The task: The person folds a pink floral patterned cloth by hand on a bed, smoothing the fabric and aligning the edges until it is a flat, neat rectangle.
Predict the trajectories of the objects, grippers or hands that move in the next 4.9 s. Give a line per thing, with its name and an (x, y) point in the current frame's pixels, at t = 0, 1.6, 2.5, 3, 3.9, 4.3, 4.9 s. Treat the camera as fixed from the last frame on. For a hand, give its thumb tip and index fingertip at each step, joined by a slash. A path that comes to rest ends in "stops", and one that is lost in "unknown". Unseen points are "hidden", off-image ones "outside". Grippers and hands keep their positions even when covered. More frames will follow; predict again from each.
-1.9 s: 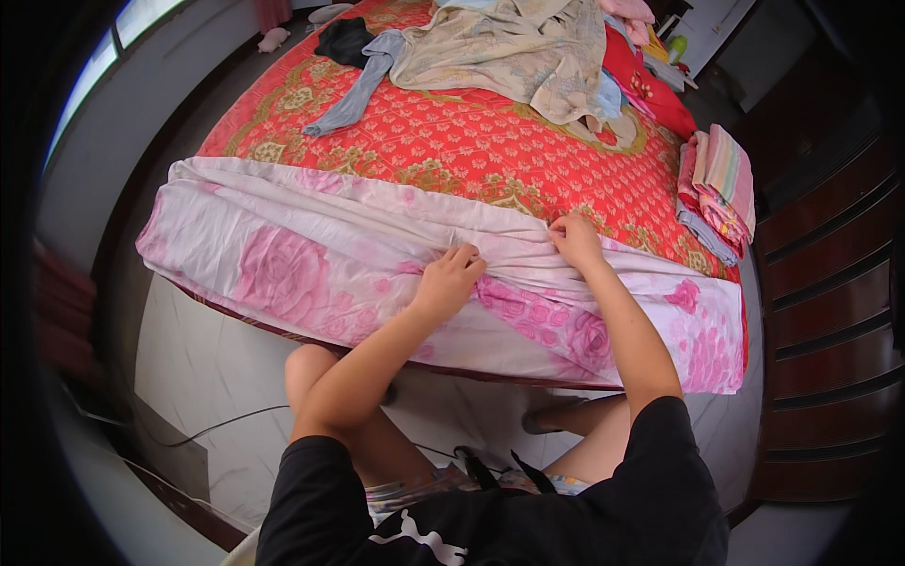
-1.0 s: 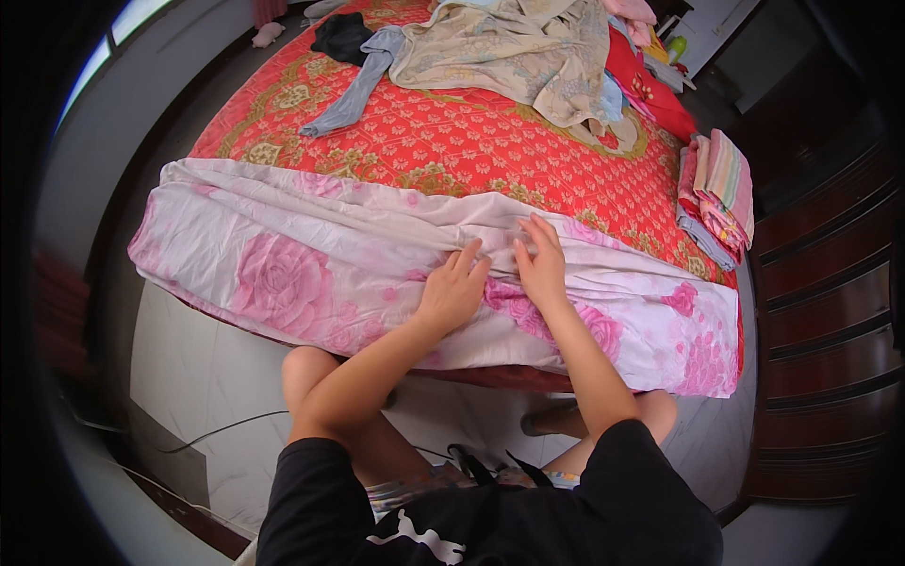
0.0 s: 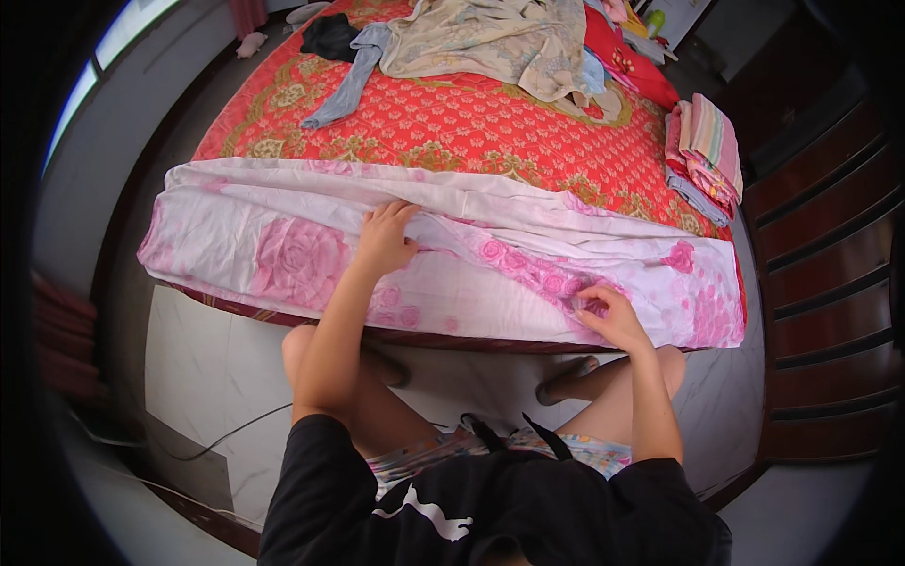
pink floral cloth: (452, 262) (519, 261) (503, 226) (496, 256) (414, 252) (403, 254) (363, 254)
left hand: (406, 236)/(415, 210) (551, 236)/(555, 214) (327, 106)/(322, 94) (317, 243)/(320, 228) (286, 245)/(283, 229) (205, 239)/(200, 230) (215, 278)/(212, 261)
right hand: (577, 323)/(579, 302) (665, 235)/(669, 225) (687, 217)/(693, 203) (651, 292)/(651, 285) (469, 282)/(476, 257) (481, 276)/(489, 252) (505, 260)/(510, 242)

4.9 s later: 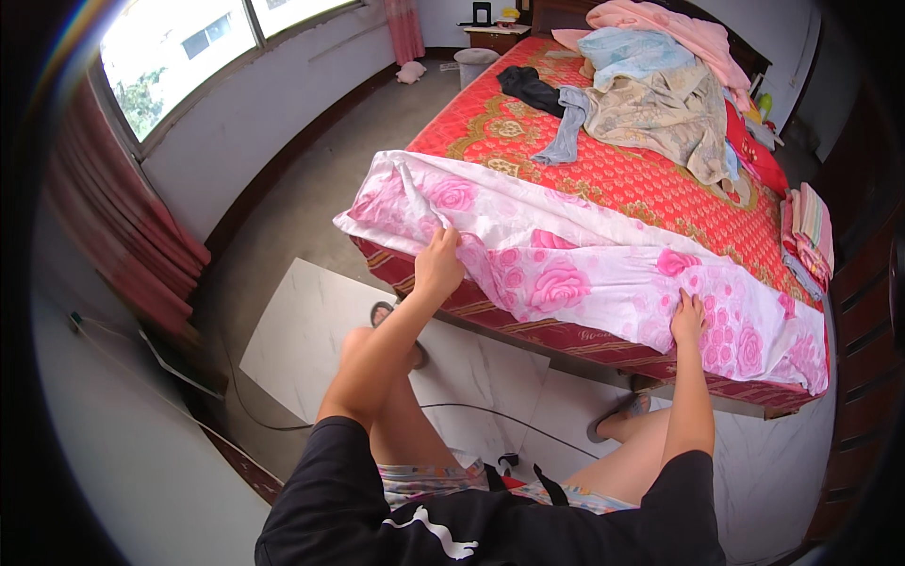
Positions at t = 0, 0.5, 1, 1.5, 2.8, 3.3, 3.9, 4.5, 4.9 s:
pink floral cloth: (594, 276) (546, 245) (498, 221) (467, 205) (486, 215) (420, 184) (436, 191) (438, 201) (444, 203)
left hand: (452, 259)/(455, 242) (409, 216)/(413, 204) (411, 196)/(400, 197) (388, 171)/(388, 177) (398, 204)/(399, 204) (386, 181)/(387, 181) (404, 162)/(406, 157) (393, 164)/(397, 167) (390, 166)/(391, 172)
right hand: (680, 306)/(683, 293) (460, 228)/(467, 230) (509, 159)/(508, 166) (501, 144)/(509, 129) (446, 171)/(453, 161) (406, 118)/(408, 112) (369, 198)/(370, 190) (335, 200)/(331, 187) (339, 214)/(338, 206)

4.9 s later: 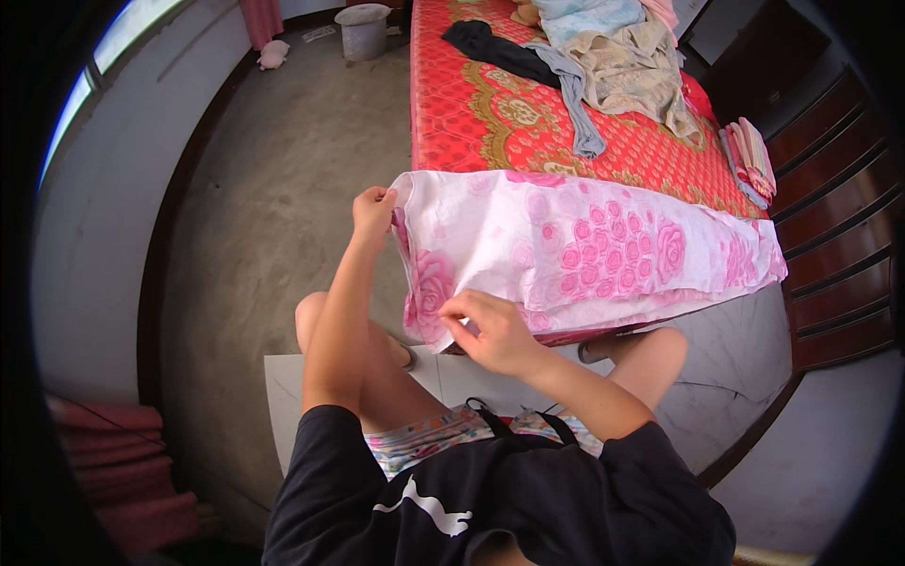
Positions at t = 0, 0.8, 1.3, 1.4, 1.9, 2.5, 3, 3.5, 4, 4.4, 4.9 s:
pink floral cloth: (587, 255) (604, 258) (626, 262) (631, 269) (626, 266) (630, 258) (645, 254) (633, 267) (633, 262) (620, 259) (621, 258)
left hand: (399, 195)/(399, 202) (386, 211)/(380, 206) (447, 321)/(452, 306) (441, 309)/(443, 299) (382, 326)/(386, 322) (609, 198)/(606, 184) (644, 246)/(642, 243) (623, 243)/(628, 219) (623, 250)/(621, 244) (593, 223)/(590, 211) (598, 207)/(592, 202)
right hand: (451, 323)/(449, 314) (544, 312)/(546, 306) (633, 302)/(629, 282) (655, 291)/(652, 278) (659, 320)/(656, 314) (661, 229)/(662, 219) (671, 216)/(669, 212) (659, 250)/(657, 223) (645, 216)/(642, 207) (657, 223)/(658, 209) (652, 209)/(655, 196)

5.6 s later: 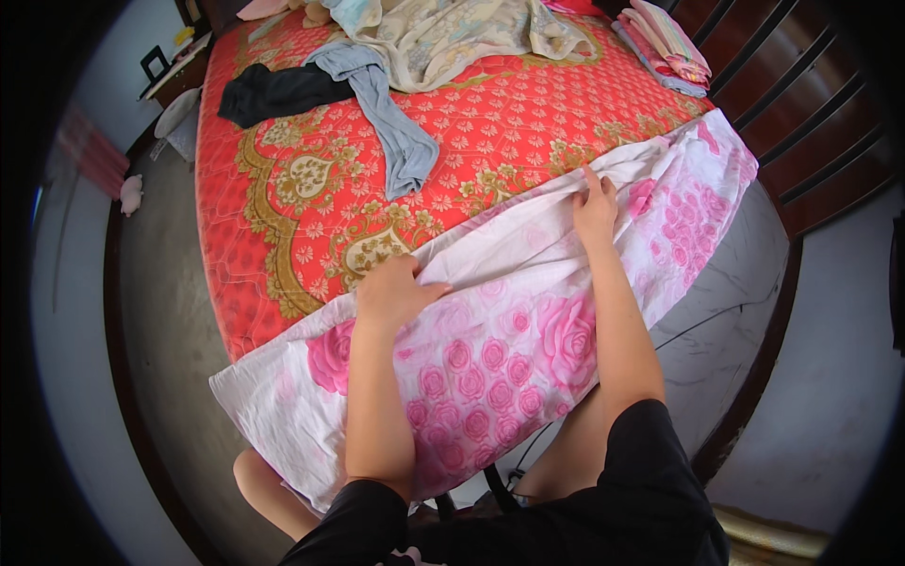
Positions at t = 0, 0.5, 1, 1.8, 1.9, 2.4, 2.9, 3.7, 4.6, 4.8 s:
pink floral cloth: (518, 308) (506, 312) (515, 307) (488, 378) (467, 397) (400, 406) (404, 380) (428, 388) (559, 346) (579, 305)
left hand: (440, 287)/(417, 279) (413, 300)/(415, 287) (427, 297)/(418, 276) (285, 421)/(281, 422) (277, 427)/(274, 431) (253, 398)/(251, 395) (224, 374)/(229, 368) (248, 386)/(275, 378) (432, 406)/(460, 353) (417, 359)/(400, 332)
right hand: (578, 196)/(587, 172) (510, 198)/(504, 174) (472, 359)/(470, 350) (461, 350)/(453, 340) (422, 360)/(409, 348) (366, 426)/(347, 414) (274, 346)/(270, 327) (357, 478)/(340, 452) (572, 344)/(566, 320) (601, 364)/(610, 342)

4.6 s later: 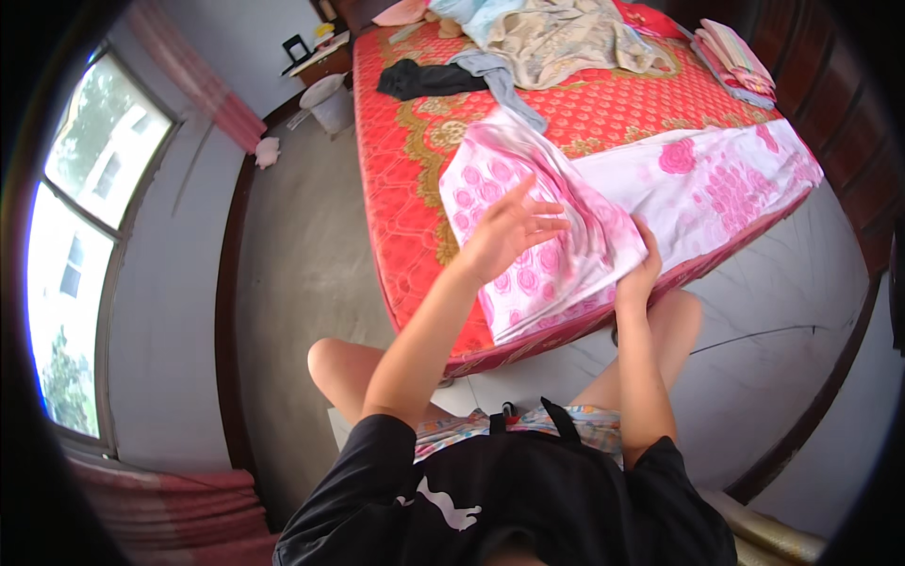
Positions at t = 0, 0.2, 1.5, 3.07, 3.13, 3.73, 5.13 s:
pink floral cloth: (615, 212) (640, 215) (603, 235) (648, 227) (646, 222) (652, 212) (630, 225)
left hand: (528, 203)/(550, 191) (522, 241)/(514, 220) (389, 263)/(373, 245) (515, 310)/(506, 281) (517, 310)/(508, 282) (477, 298)/(482, 271) (611, 205)/(618, 202)
right hand: (631, 233)/(628, 219) (658, 270)/(667, 257) (462, 342)/(454, 331) (626, 254)/(612, 235) (625, 253)/(613, 234) (611, 224)/(608, 211) (629, 157)/(628, 152)

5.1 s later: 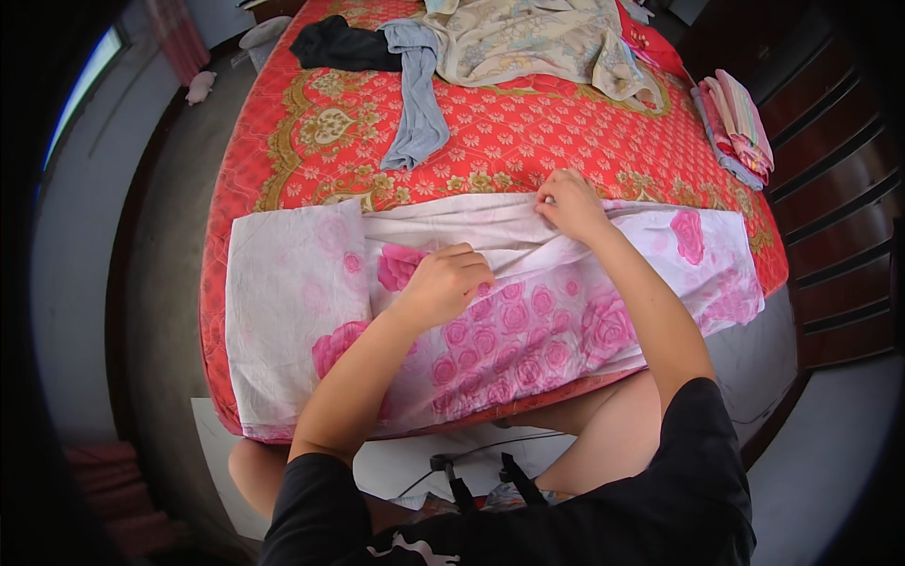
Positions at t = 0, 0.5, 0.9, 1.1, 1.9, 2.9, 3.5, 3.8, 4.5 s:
pink floral cloth: (502, 308) (498, 304) (498, 303) (495, 301) (479, 298) (489, 304) (542, 295) (566, 281) (596, 294)
left hand: (478, 284)/(487, 283) (472, 270)/(481, 258) (469, 269)/(477, 262) (469, 276)/(476, 271) (434, 223)/(435, 218) (392, 216)/(389, 211) (386, 212)/(380, 206) (386, 224)/(376, 210) (528, 340)/(510, 311)
right hand: (541, 211)/(543, 202) (555, 245)/(554, 227) (570, 226)/(571, 223) (572, 191)/(574, 193) (511, 220)/(518, 212) (536, 361)/(534, 335) (574, 366)/(582, 352) (555, 366)/(562, 342) (637, 327)/(644, 319)

